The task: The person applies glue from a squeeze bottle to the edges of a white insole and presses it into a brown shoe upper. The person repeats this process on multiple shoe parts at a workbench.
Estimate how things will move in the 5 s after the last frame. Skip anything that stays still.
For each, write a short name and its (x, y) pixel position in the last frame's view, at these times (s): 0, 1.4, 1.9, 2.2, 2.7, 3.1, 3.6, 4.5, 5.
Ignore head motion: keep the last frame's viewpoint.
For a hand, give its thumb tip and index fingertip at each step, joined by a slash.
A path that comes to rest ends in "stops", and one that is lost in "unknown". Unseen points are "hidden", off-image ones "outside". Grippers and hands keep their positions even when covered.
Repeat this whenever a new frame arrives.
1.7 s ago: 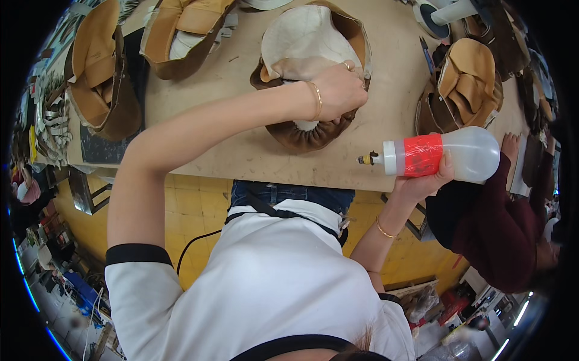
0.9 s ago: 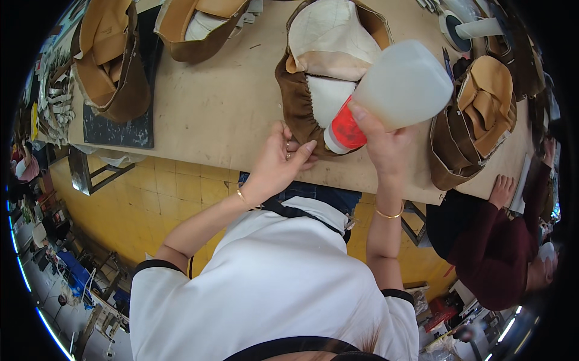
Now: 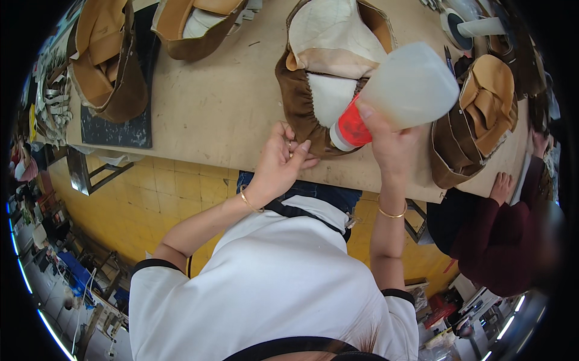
glue squeeze bottle with red band: (396, 97) (390, 80) (407, 82) (406, 84) (389, 58) (375, 51) (390, 89) (376, 97) (375, 116)
brown leather shoe upper with white lining: (333, 77) (333, 59) (334, 61) (333, 57) (331, 64) stops
left hand: (308, 141)/(293, 139) (292, 69)/(279, 25) (303, 34)/(284, 39) (294, 53)/(285, 43) (290, 37)/(283, 46) (292, 37)/(286, 45) (284, 29)/(282, 36) (280, 102)/(290, 105) (278, 97)/(289, 103)
right hand: (361, 103)/(376, 91) (344, 69)/(381, 57) (369, 61)/(398, 56) (372, 68)/(395, 62) (350, 39)/(383, 34) (331, 39)/(364, 31) (352, 82)/(371, 69) (328, 98)/(352, 81) (327, 125)/(348, 108)

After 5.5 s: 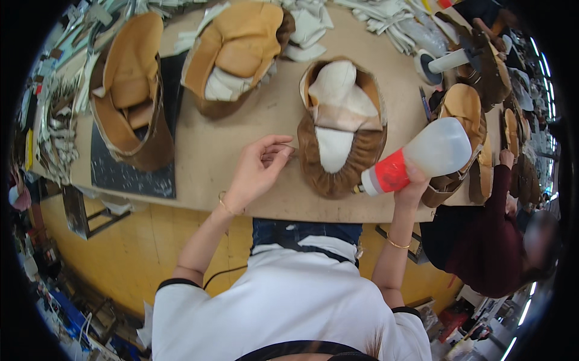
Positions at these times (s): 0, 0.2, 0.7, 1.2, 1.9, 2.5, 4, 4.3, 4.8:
glue squeeze bottle with red band: (419, 159) (430, 150) (444, 150) (437, 134) (429, 143) (411, 155) (458, 243) (458, 236) (466, 225)
brown leather shoe upper with white lining: (342, 126) (342, 126) (348, 129) (341, 131) (350, 134) (343, 93) (363, 48) stops
brown leather shoe upper with white lining: (461, 122) (461, 122) (461, 122) (461, 122) (461, 122) (461, 122) (457, 130) (455, 128) (451, 130)
left hand: (288, 149)/(292, 143) (295, 108)/(295, 90) (346, 114)/(358, 104) (349, 174)/(367, 148) (360, 124)/(360, 111) (317, 28)/(279, 35) (466, 166)/(450, 150) (464, 156)/(443, 150) (469, 124)/(453, 132)
right hand: (406, 162)/(409, 146) (437, 155)/(417, 140) (454, 149)/(438, 137) (450, 131)/(428, 116) (441, 139)/(417, 128) (418, 149)/(405, 147) (466, 248)/(460, 229) (466, 241)/(460, 224) (474, 229)/(467, 209)

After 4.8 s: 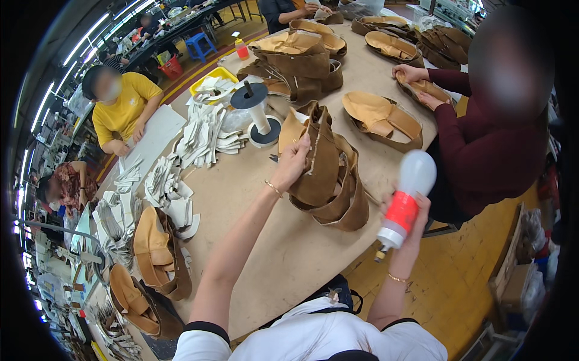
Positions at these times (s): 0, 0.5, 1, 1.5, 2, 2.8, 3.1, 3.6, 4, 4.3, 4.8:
glue squeeze bottle with red band: (407, 199) (366, 176) (377, 183) (303, 158) (355, 135) (305, 219) (310, 214) (275, 234) (307, 229) (299, 232) (300, 239)
brown leather shoe upper with white lining: (312, 155) (307, 153) (215, 186) (208, 197) (223, 253) (235, 266) (244, 264) (232, 277) (225, 253) (227, 252) (233, 260)
left hand: (308, 138)/(307, 160) (298, 134)/(297, 148) (183, 187)/(182, 200) (182, 200)/(192, 208) (243, 264)/(240, 257) (246, 294)/(230, 284) (276, 242)/(257, 235) (217, 275)/(228, 267) (250, 251)/(242, 249) (242, 238)/(237, 231) (200, 245)/(206, 244)
right hand: (417, 191)/(394, 184) (377, 164)/(351, 165) (388, 172)/(362, 172) (308, 154)/(296, 149) (367, 127)/(333, 123) (309, 216)/(294, 217) (317, 213)/(299, 216) (272, 228)/(266, 235) (310, 230)/(293, 227) (297, 242)/(286, 226) (299, 247)/(293, 241)

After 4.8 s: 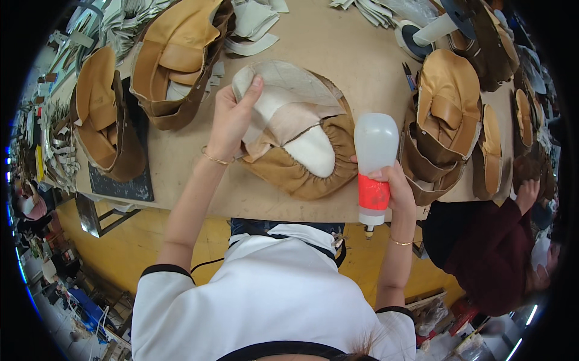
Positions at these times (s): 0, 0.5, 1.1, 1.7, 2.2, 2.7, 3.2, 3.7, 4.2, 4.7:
glue squeeze bottle with red band: (375, 167) (416, 176) (338, 135) (391, 132) (384, 159) (381, 158) (381, 154) (431, 155) (393, 128) (384, 127)
brown leather shoe upper with white lining: (297, 131) (274, 145) (262, 146) (313, 118) (314, 128) (312, 129) (313, 131) (311, 128) (304, 130) (302, 131)
left hand: (261, 76)/(265, 80) (285, 133)/(274, 80) outside/(386, 334) (302, 206)/(371, 219) (329, 141)/(301, 77) (328, 138)/(313, 99) (320, 121)/(328, 108) (335, 127)/(331, 116) (332, 122)/(326, 123) (334, 125)/(327, 119)
right hand: (371, 176)/(360, 158) (419, 192)/(400, 150) (338, 139)/(331, 134) (393, 151)/(372, 134) (389, 161)/(365, 140) (385, 158)/(365, 138) (386, 155)/(364, 137) (425, 151)/(422, 133) (360, 119)/(389, 109) (356, 121)/(383, 110)

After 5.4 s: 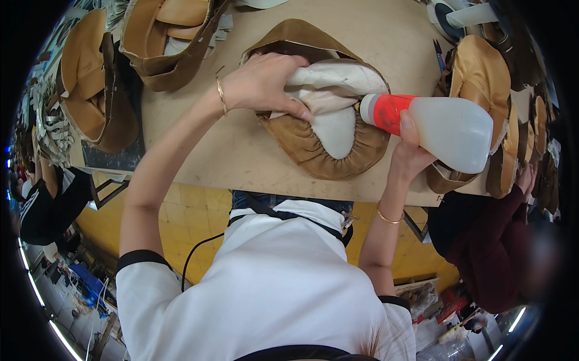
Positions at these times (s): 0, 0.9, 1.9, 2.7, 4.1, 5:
glue squeeze bottle with red band: (429, 126) (439, 156) (402, 161) (443, 138) (437, 135) (429, 119)
brown leather shoe upper with white lining: (319, 99) (329, 99) (335, 102) (338, 99) (335, 99) (334, 94)
left hand: (305, 116)/(304, 69) (323, 105)/(321, 94) (334, 121)/(319, 95) (358, 91)/(345, 73) (353, 78)/(341, 66) (339, 57)/(343, 58)
right hand: (398, 109)/(430, 103) (417, 159)/(449, 138) (352, 155)/(376, 137) (418, 116)/(443, 114) (393, 123)/(413, 115) (438, 122)/(421, 102)

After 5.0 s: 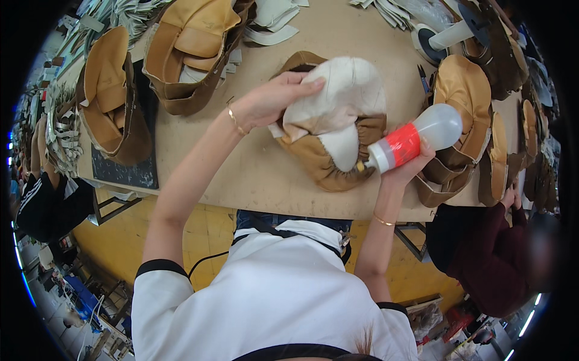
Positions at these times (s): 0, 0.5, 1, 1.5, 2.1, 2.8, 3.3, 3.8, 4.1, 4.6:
glue squeeze bottle with red band: (414, 138) (392, 171) (396, 133) (391, 143) (386, 153) (417, 181) (386, 180) (411, 161) (418, 150) (422, 153)
brown leather shoe upper with white lining: (328, 122) (317, 133) (312, 131) (311, 131) (315, 130) (308, 146) (307, 145) (306, 144) (308, 143) (311, 146)
left hand: (332, 89)/(336, 90) (317, 141)/(303, 130) (305, 98)/(298, 109) (312, 99)/(309, 112) (314, 102)/(316, 105) (300, 108)/(307, 126) (305, 110)/(321, 124) (301, 110)/(319, 118) (296, 110)/(314, 117) (343, 104)/(342, 107)
right hand: (422, 140)/(407, 124) (402, 173)/(388, 153) (351, 126)/(380, 110) (348, 135)/(365, 117) (350, 153)/(369, 132) (393, 186)/(431, 152) (344, 166)/(369, 154) (378, 146)/(393, 130) (384, 136)/(397, 122) (384, 136)/(404, 126)

